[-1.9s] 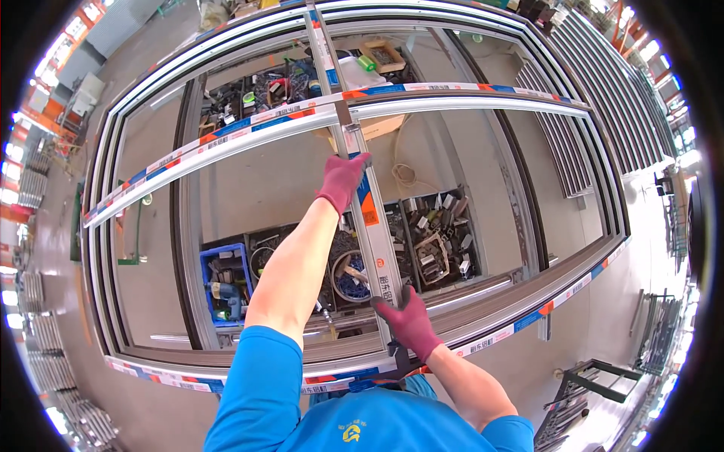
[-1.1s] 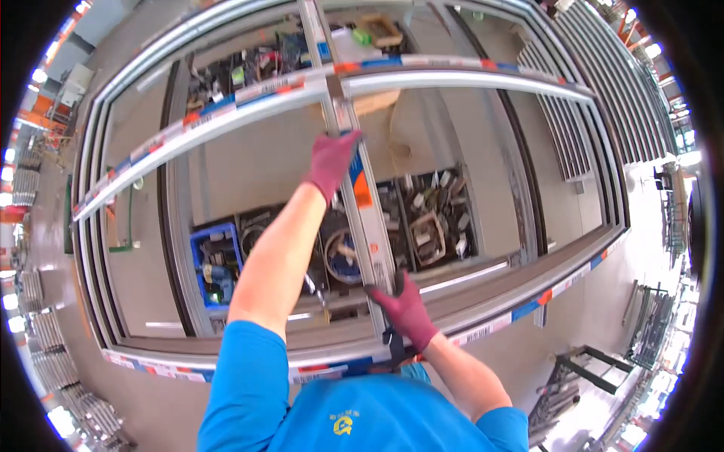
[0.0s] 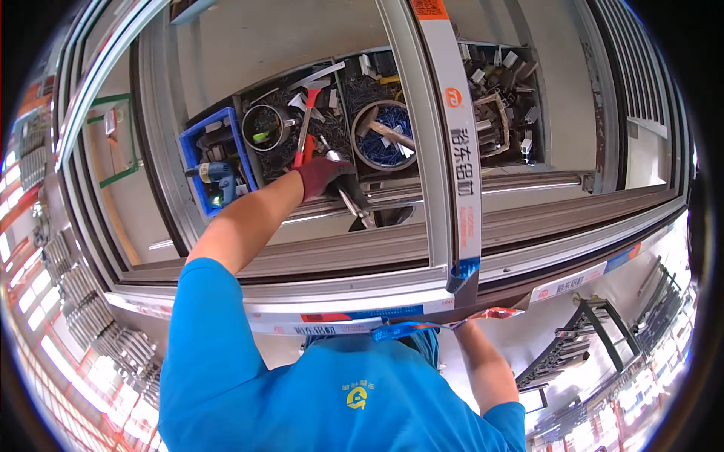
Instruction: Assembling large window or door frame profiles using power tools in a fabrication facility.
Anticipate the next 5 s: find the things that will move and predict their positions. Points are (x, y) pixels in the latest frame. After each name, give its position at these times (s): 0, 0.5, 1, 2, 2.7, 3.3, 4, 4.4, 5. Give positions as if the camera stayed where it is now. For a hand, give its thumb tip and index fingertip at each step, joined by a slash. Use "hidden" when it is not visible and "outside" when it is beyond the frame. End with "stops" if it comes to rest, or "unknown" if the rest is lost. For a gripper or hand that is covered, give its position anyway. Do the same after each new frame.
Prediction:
silver and black pneumatic screwdriver: (346, 186) (388, 203) hidden hidden (497, 343) (447, 413) (433, 371) (451, 361) (443, 349)
long blue screw: hidden hidden hidden hidden (376, 310) (438, 408) (436, 353) (468, 314) (454, 301)
left hand: (355, 168)/(353, 171) (387, 210)/(380, 210) (397, 158)/(393, 155) (361, 160)/(360, 158) (368, 331)/(387, 315) (427, 410)/(447, 403) (433, 364)/(447, 352) (388, 343)/(413, 331) (480, 223)/(473, 193)
right hand: (450, 289)/(453, 282) (441, 302)/(438, 299) (436, 327)/(434, 326) (432, 275)/(440, 254) (480, 349)/(490, 336) (433, 425)/(449, 392) (413, 387)/(441, 370) (435, 388)/(457, 367) (431, 375)/(452, 356)

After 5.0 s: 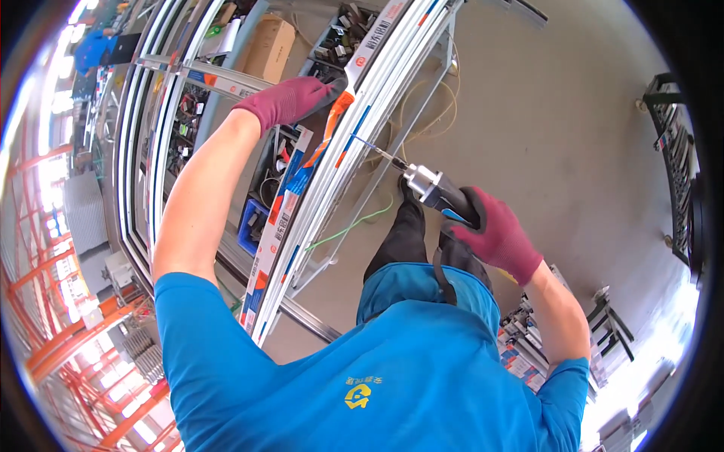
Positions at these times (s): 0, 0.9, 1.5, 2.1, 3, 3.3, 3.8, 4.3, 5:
silver and black pneumatic screwdriver: (438, 193) (421, 189) (419, 185) (422, 186) (405, 171) (402, 167) (440, 197) (426, 218) (429, 192)
long blue screw: (362, 140) (346, 137) (345, 134) (344, 135) hidden hidden hidden hidden hidden
left hand: (327, 97)/(325, 93) (299, 106)/(315, 92) (313, 96)/(314, 93) (334, 89)/(320, 97) (333, 91)/(320, 100) (334, 90)/(322, 99) (267, 109)/(271, 94) (341, 177)/(338, 158) (365, 149)/(367, 140)
right hand: (455, 228)/(465, 196) (437, 231)/(446, 189) (434, 224)/(444, 186) (438, 223)/(448, 189) (423, 209)/(434, 173) (415, 203)/(430, 169) (451, 233)/(459, 194) (449, 258)/(448, 210) (441, 227)/(452, 186)

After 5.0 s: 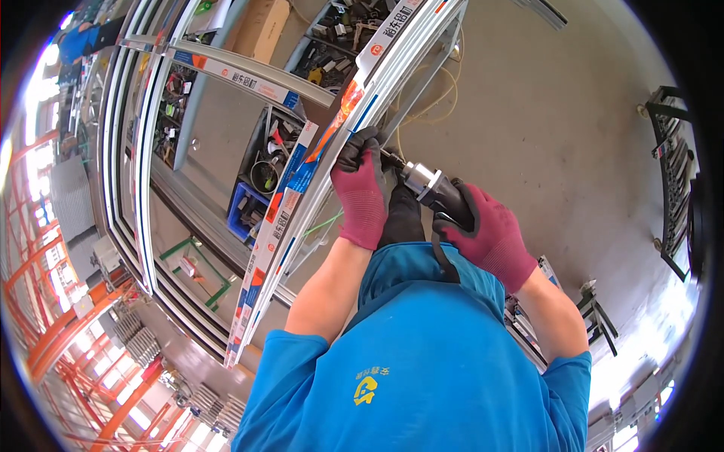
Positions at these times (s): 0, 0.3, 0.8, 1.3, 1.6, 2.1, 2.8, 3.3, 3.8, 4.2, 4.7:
silver and black pneumatic screwdriver: (437, 192) (433, 186) (435, 182) (424, 178) (422, 179) (417, 175) (422, 172) (474, 199) (551, 186) (556, 159) (531, 73)
left hand: (370, 142)/(372, 132) (365, 139)/(368, 130) (288, 176)/(277, 165) (292, 177)/(278, 167) (293, 176)/(279, 166) (294, 176)/(278, 167) (279, 182)/(275, 171) (270, 184)/(271, 185) (278, 172)/(279, 172) (288, 180)/(286, 180) (277, 185)/(272, 185)
right hand: (447, 229)/(460, 188) (448, 220)/(457, 182) (448, 216)/(456, 177) (436, 209)/(449, 174) (433, 211)/(445, 176) (428, 209)/(440, 171) (430, 202)/(435, 171) (467, 229)/(478, 204) (532, 215)/(547, 199) (532, 185)/(549, 165) (510, 113)/(522, 78)

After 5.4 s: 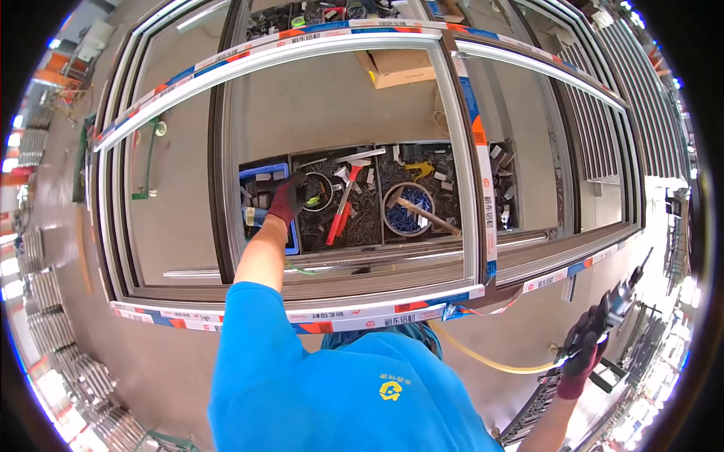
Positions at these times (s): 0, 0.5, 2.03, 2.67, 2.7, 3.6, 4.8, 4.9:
silver and black pneumatic screwdriver: (605, 316) (581, 284) (547, 109) (481, 93) (481, 93) (480, 82) (473, 84) (471, 83)
small dark screw: hidden (430, 191) (510, 30) (458, 47) (458, 48) (454, 38) (451, 40) hidden
left hand: (299, 176)/(302, 176) (417, 190)/(423, 182) (454, 66)/(454, 68) (418, 57)/(419, 56) stops
right hand: (593, 336)/(597, 301) (574, 323)/(590, 293) (552, 141)/(546, 133) (488, 104)/(484, 112) (488, 105)/(483, 113) (485, 93)/(483, 105) (476, 100)/(480, 103) (474, 100)/(480, 104)

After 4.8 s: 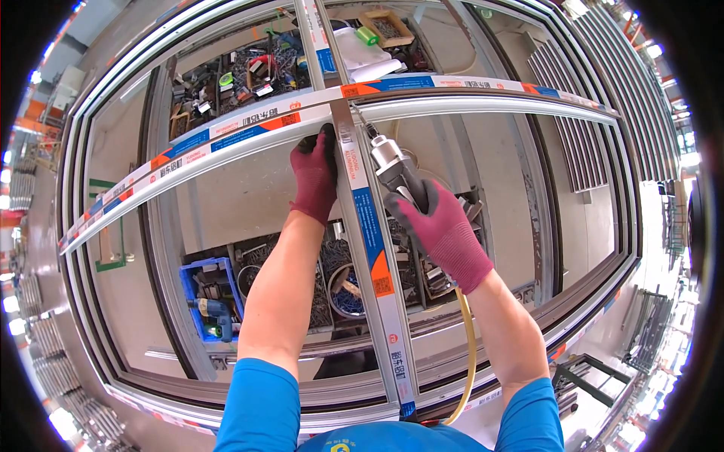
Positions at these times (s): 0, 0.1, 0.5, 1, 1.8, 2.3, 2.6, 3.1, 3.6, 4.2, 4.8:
silver and black pneumatic screwdriver: (394, 172) (391, 171) (390, 167) (387, 166) (388, 167) (388, 166) (389, 167) (432, 203) (438, 222) (434, 234) (401, 265)
left hand: (323, 130)/(328, 127) (322, 130)/(327, 129) (323, 131)/(327, 128) (325, 132)/(329, 127) (326, 130)/(331, 128) (327, 130)/(331, 126) (328, 130)/(330, 125) (320, 137)/(322, 144) (331, 126)/(332, 106) (298, 167)/(313, 151) (303, 179)/(325, 178)
right hand: (394, 203)/(408, 196) (391, 204)/(407, 197) (387, 200)/(406, 196) (382, 198)/(403, 197) (381, 196)/(402, 196) (383, 194)/(407, 193) (385, 198)/(407, 192) (428, 234)/(440, 229) (440, 251)/(447, 246) (440, 277)/(446, 257) (410, 314)/(419, 278)

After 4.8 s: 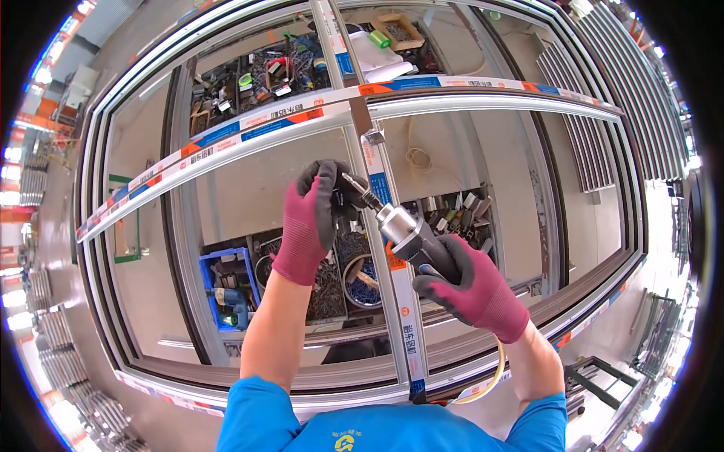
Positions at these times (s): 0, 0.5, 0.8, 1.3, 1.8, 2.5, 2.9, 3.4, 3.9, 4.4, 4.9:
silver and black pneumatic screwdriver: (413, 241) (411, 239) (411, 237) (419, 203) (405, 164) (396, 159) (397, 155) (431, 216) (413, 245) (417, 239) (427, 244)
small dark screw: (342, 174) (350, 172) (352, 165) (381, 130) (375, 101) (373, 97) hidden hidden hidden hidden hidden
small dark screw: hidden hidden hidden hidden hidden hidden hidden hidden (346, 176) (352, 172) (358, 191)
left hand: (327, 164)/(346, 165) (332, 163)/(352, 156) (333, 160)/(353, 149) (359, 133)/(370, 140) (378, 153)/(365, 168) (372, 153)/(368, 167) (373, 153)/(369, 165) (324, 163)/(334, 147) (331, 159)/(341, 146) (331, 160)/(344, 160) (345, 175)/(351, 183)
right hand: (421, 284)/(429, 254) (415, 281)/(424, 253) (416, 278)/(422, 248) (422, 235)/(423, 226) (403, 188)/(410, 196) (396, 176)/(404, 194) (393, 174)/(402, 185) (435, 245)/(435, 230) (422, 285)/(424, 260) (426, 281)/(429, 258) (438, 288)/(445, 251)

